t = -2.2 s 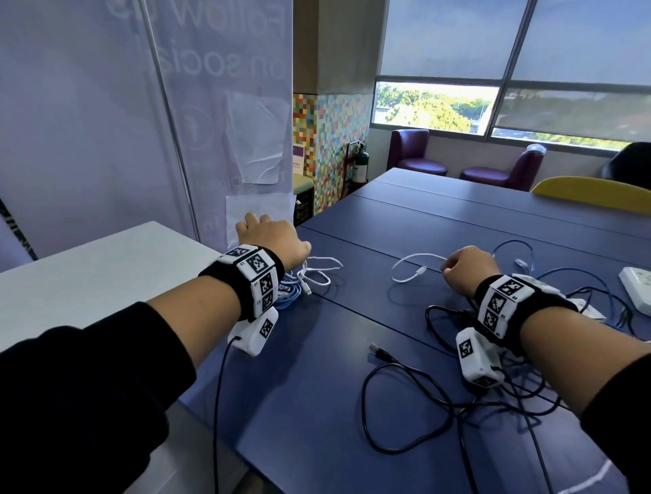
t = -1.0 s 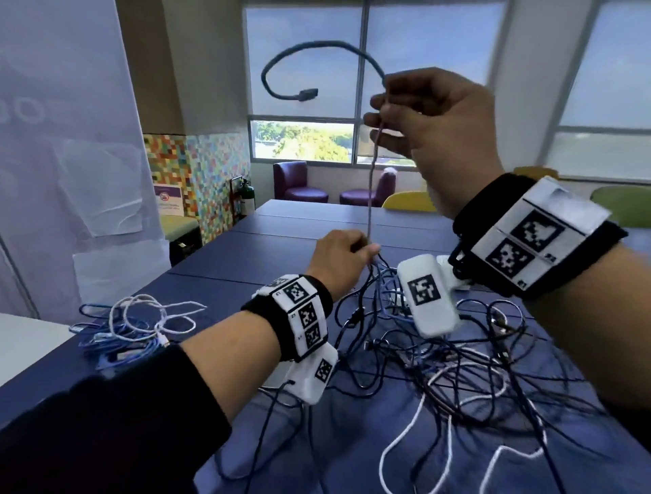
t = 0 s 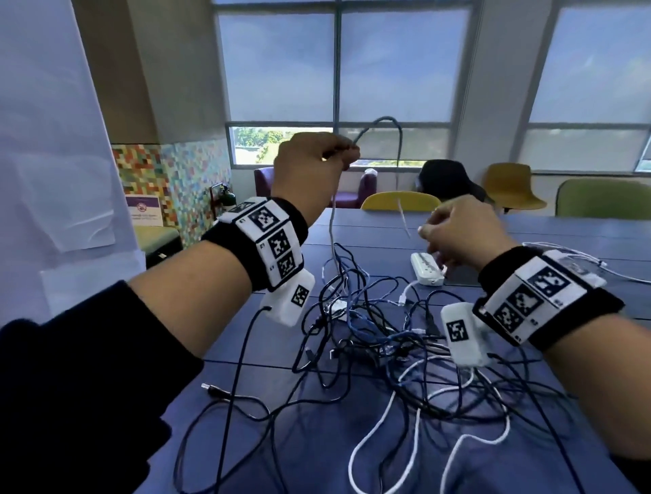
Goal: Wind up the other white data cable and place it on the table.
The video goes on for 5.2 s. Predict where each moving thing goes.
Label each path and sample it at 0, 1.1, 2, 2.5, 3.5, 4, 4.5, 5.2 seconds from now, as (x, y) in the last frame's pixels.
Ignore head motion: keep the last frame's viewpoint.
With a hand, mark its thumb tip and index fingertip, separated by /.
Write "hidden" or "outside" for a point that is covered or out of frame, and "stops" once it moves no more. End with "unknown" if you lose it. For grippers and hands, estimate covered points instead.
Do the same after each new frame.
white data cable: (392, 124) (462, 94) (434, 247) (389, 237) (376, 226) (374, 243) (400, 231) (377, 235)
left hand: (354, 154)/(359, 156) (329, 188)/(327, 205) (376, 224)/(384, 227) (355, 229)/(358, 232) (351, 189)/(369, 177) (348, 195)/(353, 171) (398, 230)/(416, 221) (368, 196)/(396, 202)
right hand: (426, 230)/(426, 236) (572, 77)/(535, 90) (456, 242)/(456, 217) (397, 241)/(386, 221) (395, 239)/(389, 242) (397, 272)/(403, 286) (399, 238)/(408, 253) (415, 242)/(402, 234)

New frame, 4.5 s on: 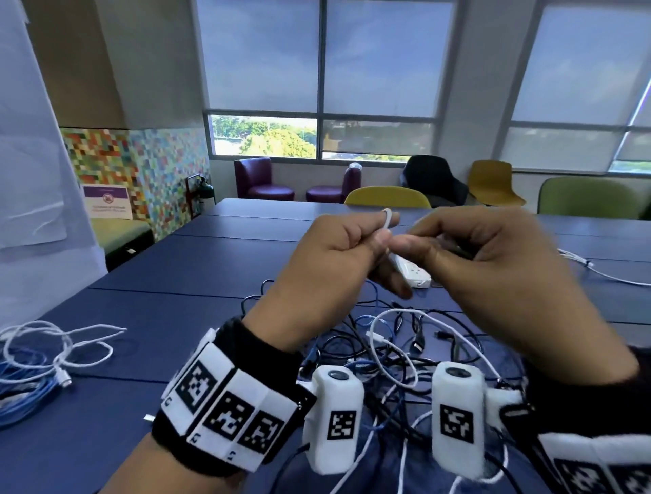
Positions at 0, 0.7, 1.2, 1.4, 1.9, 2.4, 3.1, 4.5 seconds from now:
white data cable: (388, 232) (359, 237) (345, 245) (365, 230) (384, 232) (340, 237) (370, 244) (373, 230)
left hand: (384, 231)/(406, 219) (347, 188)/(383, 195) (345, 204)/(351, 170) (367, 232)/(370, 189) (378, 228)/(406, 254) (326, 184)/(358, 182) (370, 245)/(385, 232) (347, 204)/(370, 218)
right hand: (387, 244)/(398, 263) (404, 245)/(388, 235) (382, 285)/(354, 275) (417, 250)/(380, 246) (410, 223)/(402, 206) (364, 287)/(348, 272) (381, 250)/(387, 259) (399, 241)/(395, 244)

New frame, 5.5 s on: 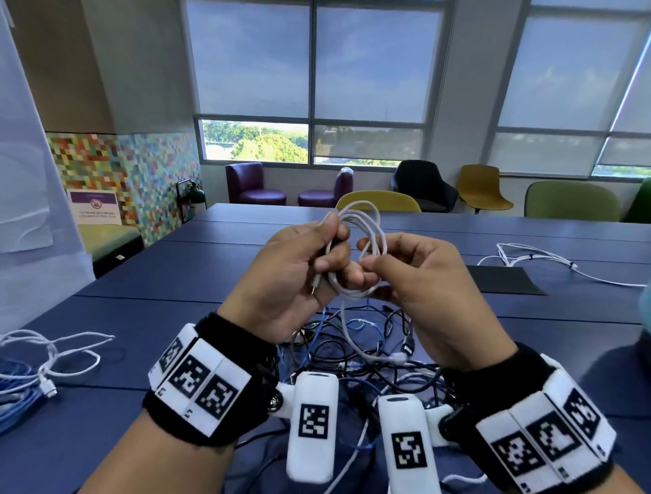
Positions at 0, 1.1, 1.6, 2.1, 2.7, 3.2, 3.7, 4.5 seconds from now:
white data cable: (356, 253) (340, 265) (339, 258) (328, 262) (345, 251) (368, 265) (390, 241) (386, 275)
left hand: (334, 213)/(346, 237) (318, 229)/(331, 250) (309, 227)/(322, 243) (299, 221)/(309, 217) (345, 219)/(357, 226) (363, 256)/(384, 274) (392, 248)/(390, 270) (376, 250)/(379, 255)
right hand: (365, 261)/(355, 254) (355, 263)/(348, 262) (391, 231)/(368, 249) (346, 274)/(337, 263) (340, 263)/(345, 265) (369, 240)/(370, 253) (385, 226)/(383, 250) (381, 233)/(380, 234)

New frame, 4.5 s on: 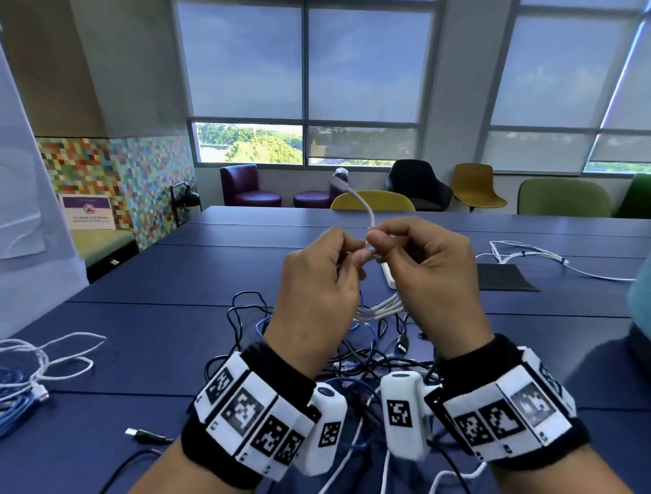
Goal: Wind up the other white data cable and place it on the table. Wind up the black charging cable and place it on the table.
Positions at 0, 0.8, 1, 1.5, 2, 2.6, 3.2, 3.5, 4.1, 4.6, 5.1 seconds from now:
white data cable: (375, 275) (357, 284) (359, 284) (360, 277) (348, 257) (319, 249) (323, 251) (147, 321) outside outside outside
left hand: (365, 250)/(369, 255) (338, 246)/(352, 258) (337, 245)/(354, 254) (338, 246)/(362, 238) (322, 244)/(337, 223) (298, 233)/(313, 218) (303, 239)/(311, 225) (244, 268)/(245, 251) outside outside outside
right hand: (369, 233)/(369, 234) (343, 281)/(359, 263) (351, 267)/(354, 248) (397, 216)/(357, 243) (373, 235)/(374, 229) (359, 247)/(359, 241) (366, 250)/(361, 242) (306, 271)/(301, 268) (83, 339)/(51, 344) (33, 406)/(15, 407) (28, 408)/(14, 400)

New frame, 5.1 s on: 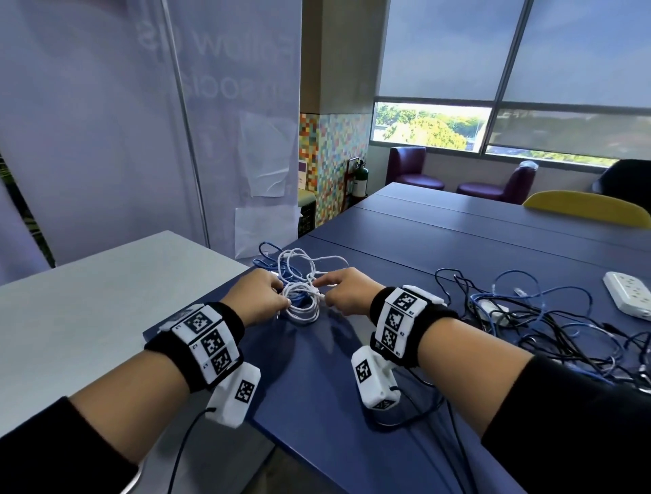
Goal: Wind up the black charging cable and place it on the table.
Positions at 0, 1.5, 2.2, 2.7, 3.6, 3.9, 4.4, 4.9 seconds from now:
white data cable: (301, 303) (431, 298) stops
black charging cable with white adapter: hidden (650, 205) outside outside outside outside outside outside
left hand: (287, 304)/(283, 302) (560, 300)/(557, 312) outside (561, 73)/(583, 94) (578, 287)/(542, 241) (580, 354)/(575, 296) outside/(624, 204) outside/(638, 207)
right hand: (323, 295)/(312, 287) outside outside outside outside outside outside outside

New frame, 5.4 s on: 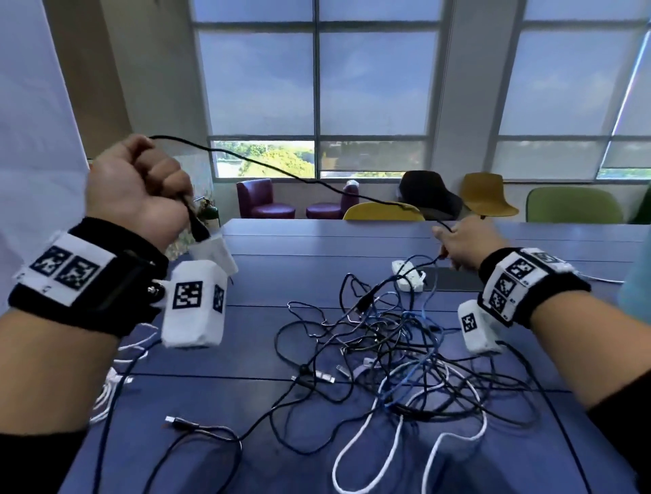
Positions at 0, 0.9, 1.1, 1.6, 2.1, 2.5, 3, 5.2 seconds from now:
black charging cable with white adapter: (295, 176) (349, 216) (369, 240) (372, 227) (339, 208) (347, 231) (329, 209) (316, 259)
left hand: (153, 147)/(131, 160) (367, 229)/(363, 229) (359, 234)/(354, 248) (366, 268)/(366, 280) (306, 170)/(317, 191) (316, 196)/(322, 206) (302, 159)/(312, 154) (309, 244)/(294, 212)
right hand: (436, 226)/(445, 259) (356, 138)/(359, 150) (420, 85)/(413, 105) outside/(509, 19) (346, 232)/(352, 227) (342, 285)/(331, 283) (368, 278)/(371, 262) (535, 77)/(509, 85)

